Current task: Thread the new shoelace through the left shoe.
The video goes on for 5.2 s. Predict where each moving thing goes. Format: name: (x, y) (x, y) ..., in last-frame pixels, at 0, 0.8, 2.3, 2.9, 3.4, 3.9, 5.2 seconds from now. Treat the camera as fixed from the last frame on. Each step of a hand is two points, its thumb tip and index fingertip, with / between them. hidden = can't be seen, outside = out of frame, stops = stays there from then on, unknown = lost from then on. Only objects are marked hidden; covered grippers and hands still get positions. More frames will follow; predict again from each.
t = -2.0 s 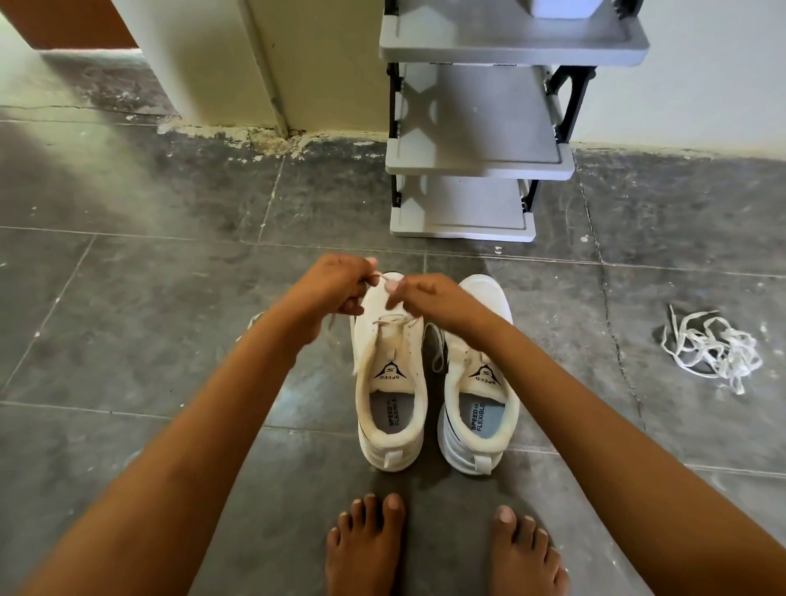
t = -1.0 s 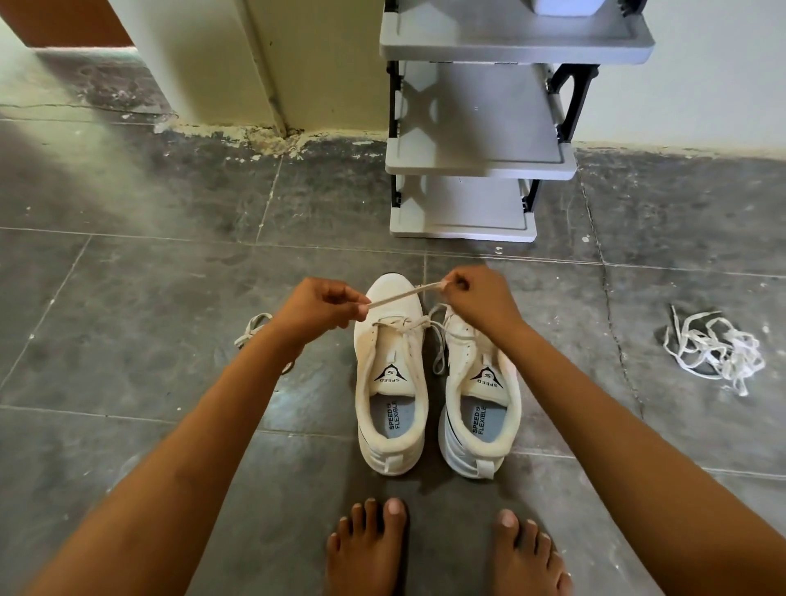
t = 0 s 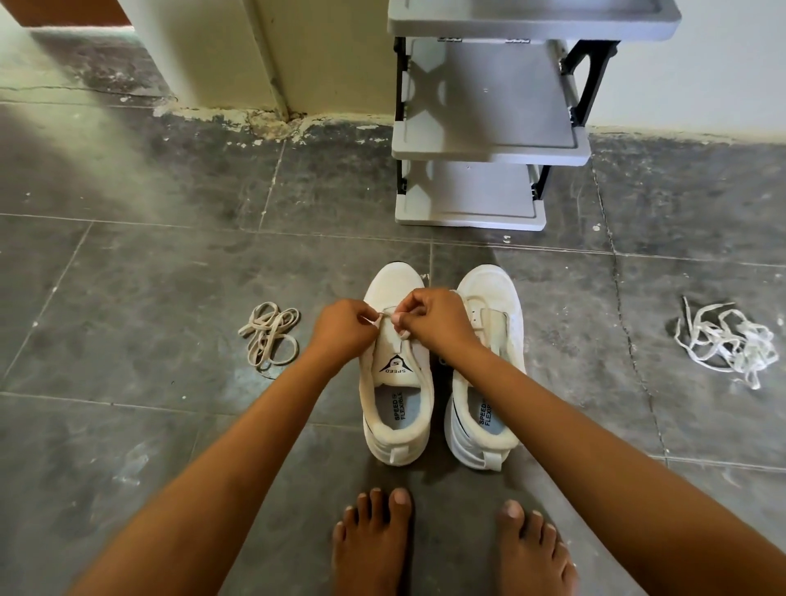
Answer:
white shoelace: (389, 316) (382, 318) (390, 316) (371, 312) (378, 313) (390, 313) (412, 317)
left hand: (367, 329)/(378, 321) (357, 338)/(378, 329) (383, 358)/(372, 362) (372, 451)/(378, 437) (356, 256)/(356, 276) (378, 306)/(370, 316) (400, 320)/(405, 316)
right hand: (399, 318)/(400, 321) (391, 319)/(388, 322) (375, 348)/(412, 287) (373, 353)/(414, 290) (377, 355)/(415, 294) (378, 343)/(412, 292) (427, 322)/(421, 330)

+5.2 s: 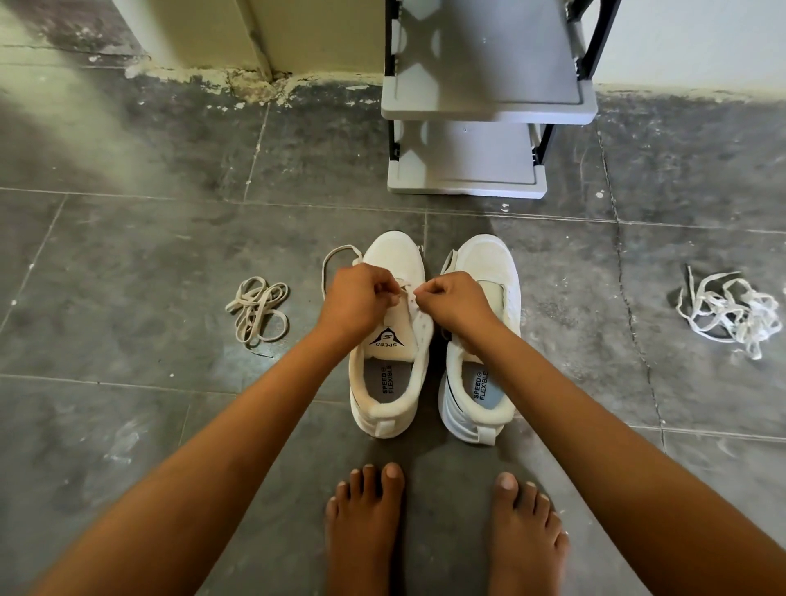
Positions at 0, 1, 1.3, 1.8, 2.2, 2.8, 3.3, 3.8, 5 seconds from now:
white shoelace: (404, 290) (408, 294) (409, 290) (425, 283) (402, 292) (412, 293) (404, 290) (402, 288) (405, 301)
left hand: (392, 293)/(397, 290) (394, 303)/(402, 290) (397, 301)/(398, 286) (373, 316)/(365, 308) (370, 307)/(366, 302) (366, 310)/(360, 311) (358, 302)/(348, 309) (361, 303)/(353, 307) (367, 300)/(358, 307)
right hand: (420, 295)/(414, 304) (414, 299)/(410, 295) (413, 294)/(412, 295) (539, 126)/(532, 131) (410, 299)/(415, 302) (446, 197)/(449, 208) (496, 223)/(486, 223) (432, 275)/(427, 276) (434, 282)/(429, 278)

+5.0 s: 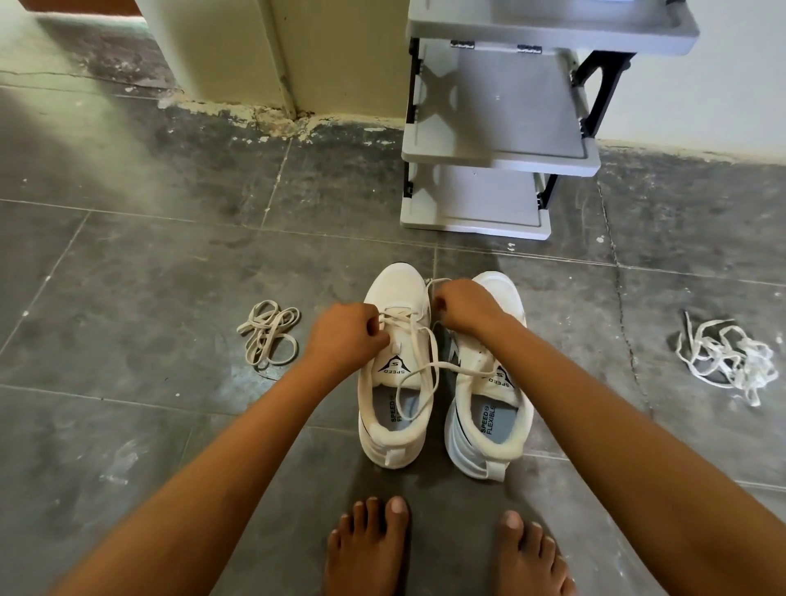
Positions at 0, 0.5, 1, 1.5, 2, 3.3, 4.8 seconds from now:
white shoelace: (414, 332) (416, 331) (410, 308) (417, 314) (414, 320) (382, 326) (381, 320)
left hand: (379, 329)/(371, 336) (378, 330)/(370, 336) (411, 308)/(413, 299) (370, 289)/(386, 291) (378, 305)/(389, 302) (363, 347)/(375, 336) (302, 202)/(313, 212)
right hand: (444, 314)/(439, 310) (444, 297)/(442, 298) (418, 284)/(420, 282) (440, 284)/(442, 284) (443, 299)/(441, 292) (385, 319)/(389, 328) (387, 346)/(403, 304)

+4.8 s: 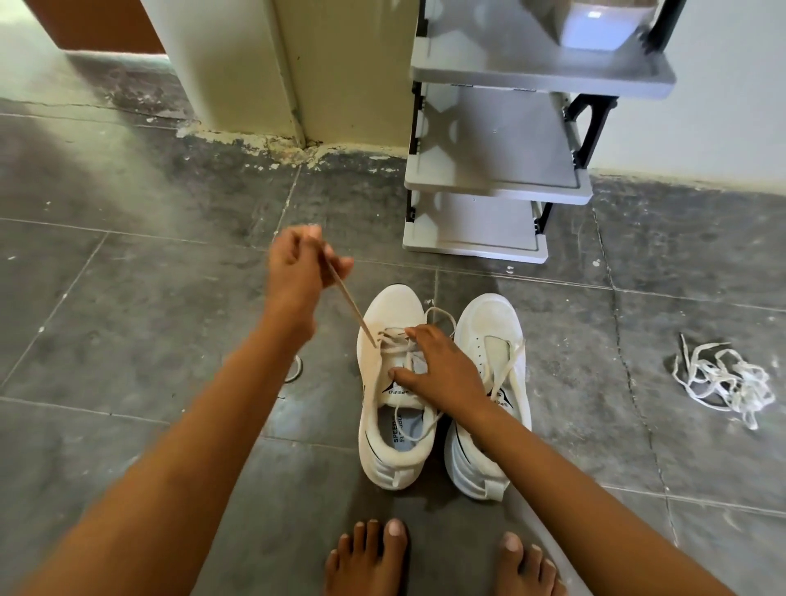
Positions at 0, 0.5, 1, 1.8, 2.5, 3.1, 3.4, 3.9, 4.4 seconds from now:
white shoelace: (383, 339) (389, 341) (386, 343) (383, 342) (396, 342) (399, 343) (403, 346) stops
left hand: (311, 228)/(321, 238) (375, 336)/(371, 353) (378, 457)/(378, 444) (328, 301)/(334, 320) (365, 334)/(384, 336) (383, 345)/(386, 345) (391, 353)/(398, 349) (391, 351)/(406, 350) (396, 350)/(398, 341)
right hand: (388, 365)/(404, 325) (384, 383)/(404, 324) (383, 384)/(404, 327) (383, 382)/(405, 325) (396, 358)/(414, 364) (392, 373)/(408, 363) (415, 363)/(410, 361) (418, 370)/(408, 357) (415, 348)/(413, 352)

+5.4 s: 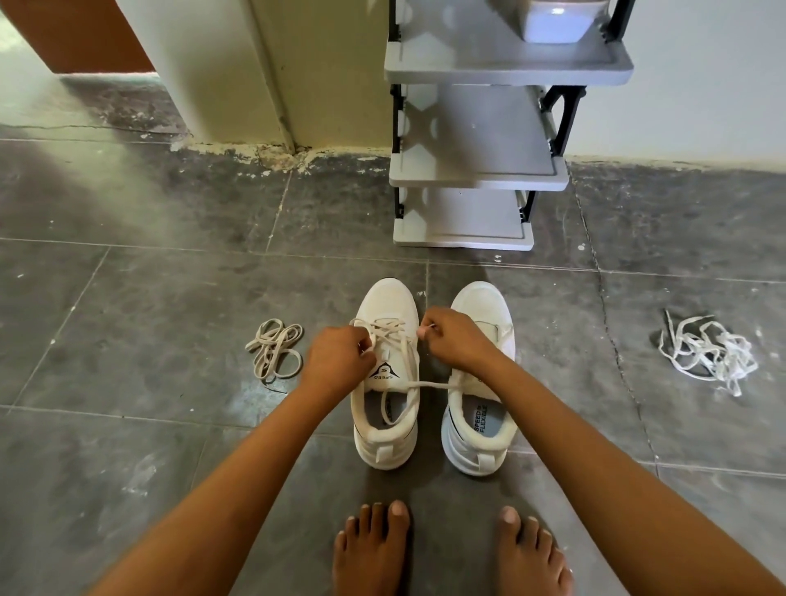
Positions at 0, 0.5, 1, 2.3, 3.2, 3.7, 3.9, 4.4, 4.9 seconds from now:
white shoelace: (393, 334) (401, 342) (389, 336) (406, 343) (418, 317) (414, 333) (387, 336) (376, 335) (372, 337)
left hand: (368, 349)/(363, 352) (364, 351)/(363, 353) (363, 352)/(363, 351) (372, 354)/(368, 339) (352, 324)/(364, 338) (375, 351)/(361, 343) (366, 358)/(366, 351) (352, 363)/(367, 351) (358, 357)/(370, 348)
right hand: (422, 330)/(422, 333) (432, 266)/(438, 282) (416, 324)/(415, 323) (441, 351)/(443, 349) (456, 267)/(445, 261) (422, 277)/(421, 285) (396, 320)/(397, 322) (380, 342)/(377, 338) (376, 340)/(379, 345)

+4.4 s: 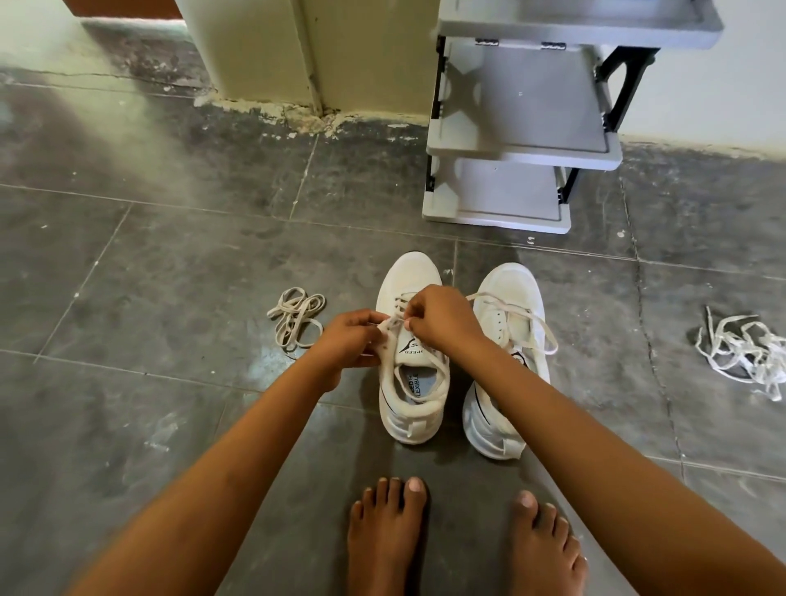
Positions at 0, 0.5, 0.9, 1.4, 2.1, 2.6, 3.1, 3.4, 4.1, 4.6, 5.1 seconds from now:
left hand: (378, 336)/(393, 325) (385, 331)/(397, 323) (386, 323)/(393, 320) (381, 302)/(385, 303) (385, 306)/(378, 320) (407, 462)/(413, 453) (358, 228)/(366, 249) (379, 439)/(388, 426) unknown
right hand: (408, 317)/(404, 313) (404, 315)/(406, 320) (406, 315)/(401, 315) (409, 354)/(414, 312) (410, 360)/(412, 305) (407, 374)/(412, 311) (413, 370)/(419, 309) (415, 375)/(422, 305) (407, 365)/(413, 327) (423, 336)/(414, 329) (426, 338)/(408, 321)

